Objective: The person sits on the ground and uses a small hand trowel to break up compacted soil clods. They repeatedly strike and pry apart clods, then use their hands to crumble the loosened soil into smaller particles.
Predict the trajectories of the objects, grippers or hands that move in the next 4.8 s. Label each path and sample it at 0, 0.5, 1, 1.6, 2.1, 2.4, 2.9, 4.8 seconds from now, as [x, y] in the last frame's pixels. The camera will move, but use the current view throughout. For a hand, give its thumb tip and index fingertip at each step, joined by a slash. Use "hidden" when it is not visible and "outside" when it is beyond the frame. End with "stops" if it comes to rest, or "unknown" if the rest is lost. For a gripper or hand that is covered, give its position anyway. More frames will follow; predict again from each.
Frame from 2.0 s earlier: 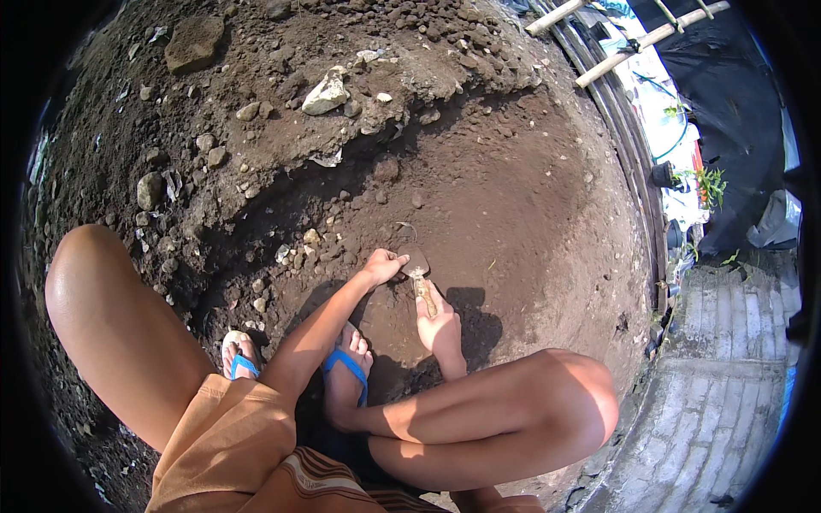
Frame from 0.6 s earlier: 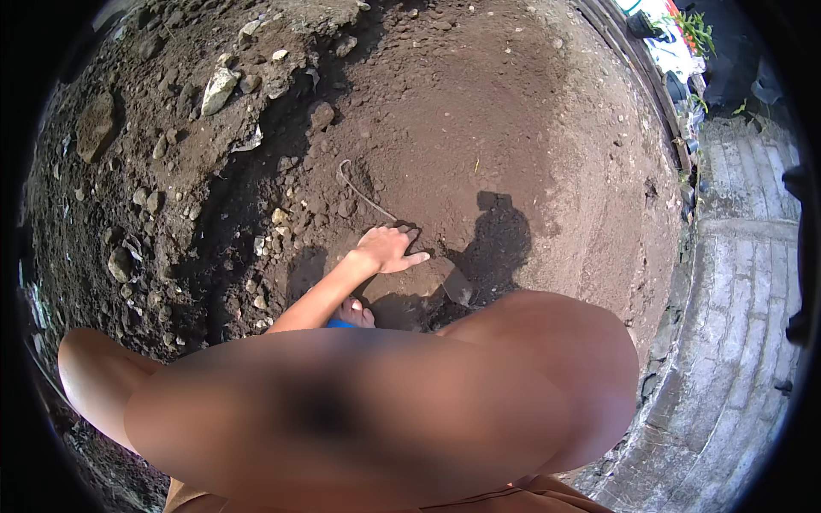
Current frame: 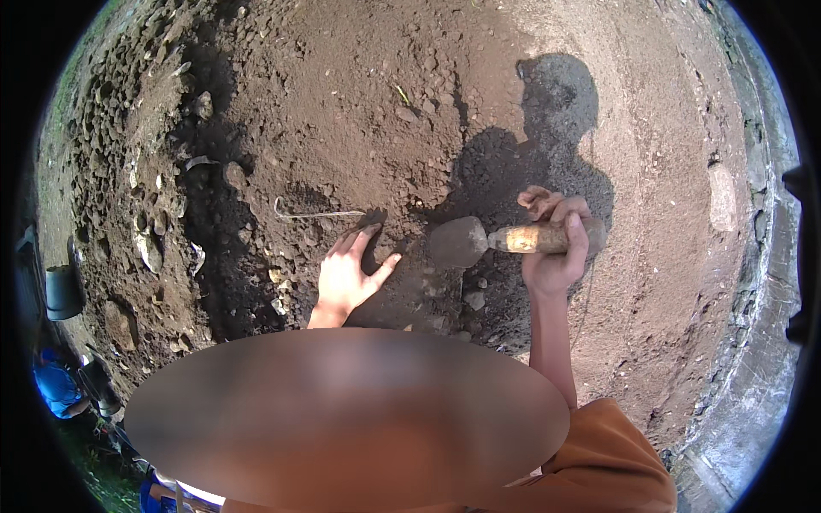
hand trowel with wooden handle: [503, 239] [508, 217] [532, 215] [490, 251] [462, 232] [490, 248] [456, 224] [487, 257]
left hand: [397, 257]/[373, 228] [359, 218]/[355, 222] [363, 202]/[358, 203] [381, 194]/[362, 203] [381, 198]/[372, 204] [386, 204]/[372, 198] [369, 198]/[366, 194] [496, 276]/[498, 257]
right hand: [575, 211]/[557, 215] [609, 207]/[576, 178] [691, 258]/[609, 213] [585, 295]/[547, 261] [604, 259]/[517, 222] [587, 295]/[549, 256] [643, 259]/[586, 209] [591, 278]/[569, 299]

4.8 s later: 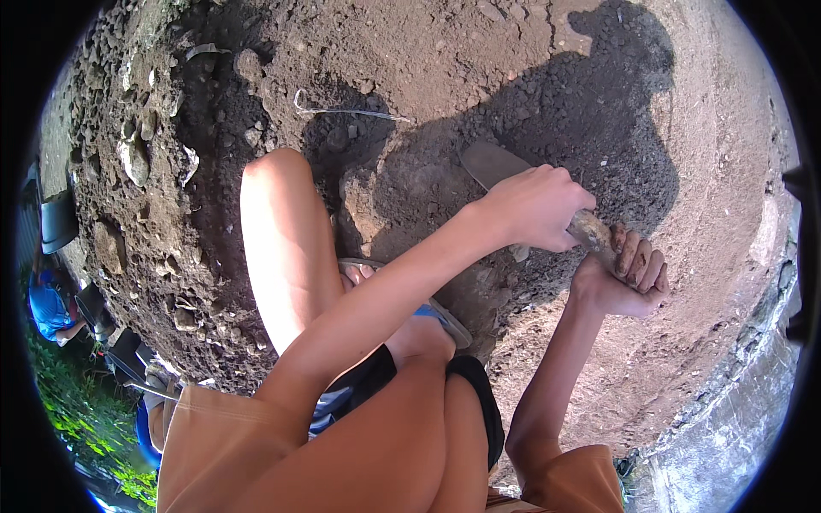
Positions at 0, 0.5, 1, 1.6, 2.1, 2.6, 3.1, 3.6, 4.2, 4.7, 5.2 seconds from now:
hand trowel with wooden handle: [558, 209] [569, 177] [564, 197] [560, 182] [599, 199] [533, 187] [643, 268] [568, 261] [565, 328] [519, 261] [543, 285]
left hand: [564, 234]/[570, 212] [603, 209]/[595, 190] [575, 225]/[567, 205] [569, 200]/[570, 182] [614, 230]/[612, 201] [541, 207]/[544, 190] [645, 290]/[646, 267] [576, 289]/[585, 269] [455, 220]/[475, 146] [477, 214]/[497, 142] [467, 208]/[503, 141]
right hand: [668, 273]/[640, 288] [732, 205]/[697, 239] [672, 247]/[645, 267] [680, 224]/[652, 241] [774, 218]/[735, 265] [625, 235]/[607, 247] [792, 345]/[740, 384] [654, 308]/[629, 312] [576, 367]/[582, 334] [539, 298]/[520, 279] [573, 325]/[566, 298]

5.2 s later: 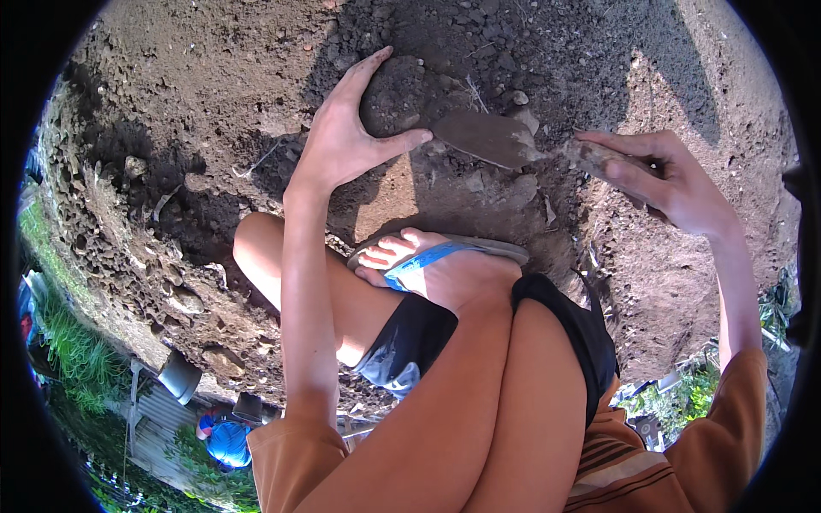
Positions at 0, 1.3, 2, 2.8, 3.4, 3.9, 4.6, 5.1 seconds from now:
hand trowel with wooden handle: [545, 151] [504, 165] [489, 129] [373, 135] [409, 104] [355, 130] [345, 118] [359, 107]
brown soil clod: [395, 92] [391, 86] [312, 100] [288, 125] [278, 133] [285, 141] [290, 132] [276, 131]
left hand: [415, 134]/[387, 53] [424, 122]/[400, 49] [257, 104]/[286, 73] [216, 140]/[261, 87] [204, 145]/[246, 95] [211, 140]/[264, 95] [223, 134]/[271, 100] [213, 136]/[269, 83]
right hand: [610, 177]/[588, 147] [546, 200]/[542, 161] [528, 152]/[525, 124] [396, 215]/[413, 181] [382, 202]/[396, 166] [377, 209]/[402, 158] [370, 207]/[397, 166] [356, 194]/[379, 149]

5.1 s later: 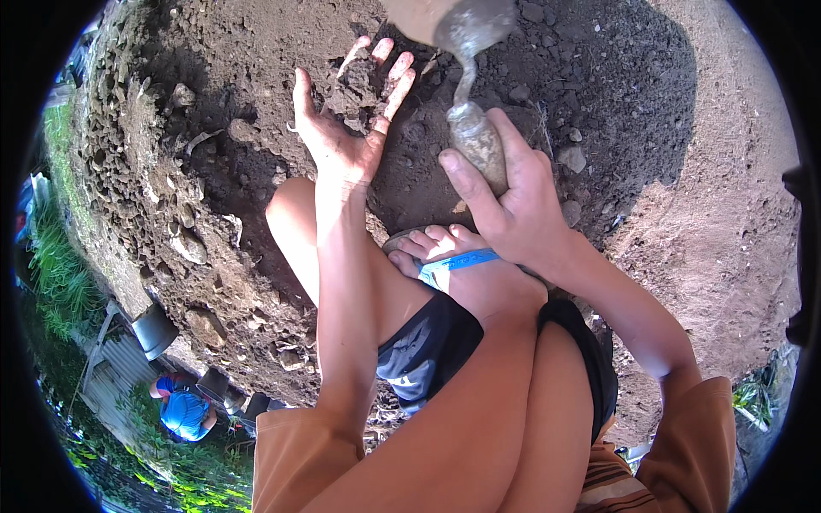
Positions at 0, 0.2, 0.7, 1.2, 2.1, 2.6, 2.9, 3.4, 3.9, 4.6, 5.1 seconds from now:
hand trowel with wooden handle: [464, 85] [432, 96] [442, 84] [419, 121] [532, 72] [564, 146] [593, 127] [487, 97] [590, 115] [586, 143] [583, 149]
brown soil clod: [358, 92] [353, 101] [354, 94] [350, 106] [352, 109] hidden hidden hidden hidden hidden hidden
left hand: [295, 74]/[364, 47] [296, 76]/[361, 54] [304, 73]/[360, 44] [311, 82]/[349, 52] [316, 70]/[343, 101] [384, 79]/[378, 81] [379, 83]/[386, 93] [448, 110]/[384, 56] [437, 121]/[442, 101] [420, 88]/[435, 82] [437, 97]/[450, 100]
right hand: [444, 159]/[464, 132] [439, 166]/[465, 151] [437, 171]/[452, 137] [426, 182]/[452, 152] [522, 121]/[520, 139] [622, 205]/[615, 161] [639, 163]/[630, 119] [532, 139]/[525, 106] [659, 157]/[633, 105] [658, 181]/[645, 133] [625, 195]/[617, 175]

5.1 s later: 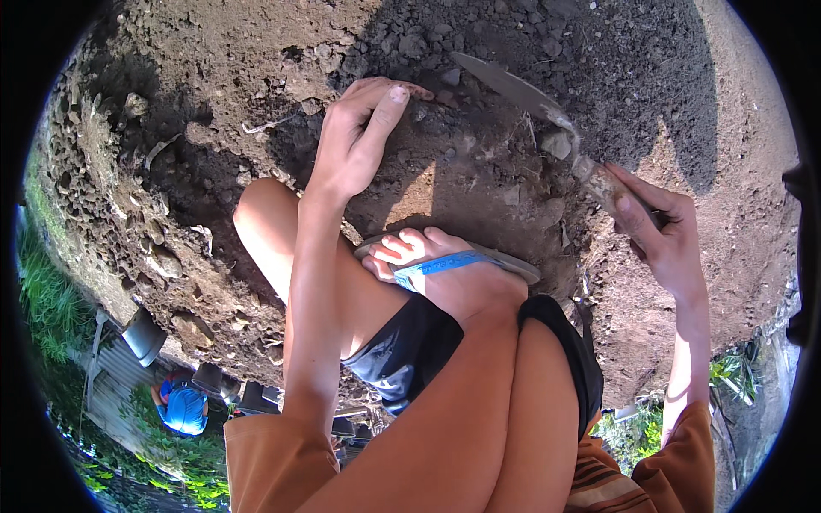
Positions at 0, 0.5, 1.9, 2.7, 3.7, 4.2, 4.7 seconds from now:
hand trowel with wooden handle: [572, 147] [537, 165] [466, 170] [550, 169] [489, 152] [601, 52] [726, 88]
left hand: [404, 91]/[419, 89] [395, 76]/[420, 85] [366, 69]/[396, 72] [375, 72]/[410, 81] [406, 87]/[409, 68] [422, 130]/[419, 102] [398, 96]/[393, 63]
right hand: [616, 206]/[607, 176] [577, 222]/[571, 184] [566, 211]/[548, 168] [610, 224]/[604, 169] [522, 213]/[515, 182] [631, 108]/[613, 90] unknown

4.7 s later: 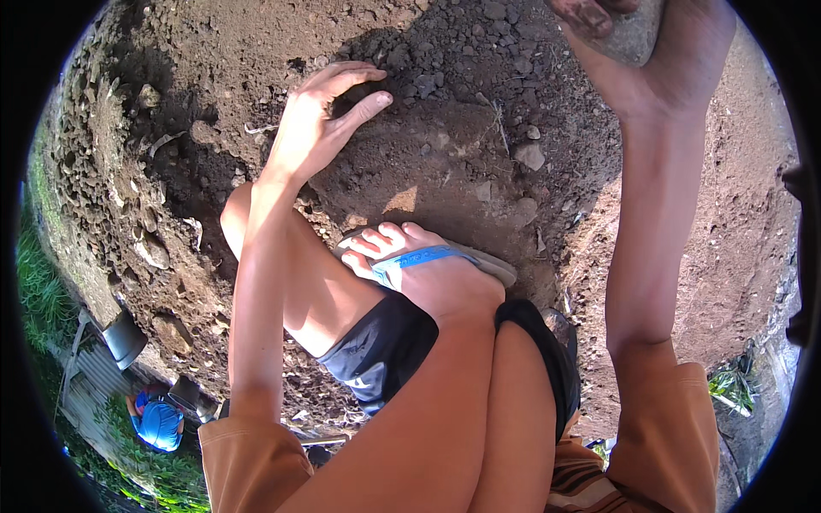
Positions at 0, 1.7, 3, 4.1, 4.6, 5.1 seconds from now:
hand trowel with wooden handle: [622, 23] [597, 183] [524, 98] [529, 134] [442, 64] [538, 109]

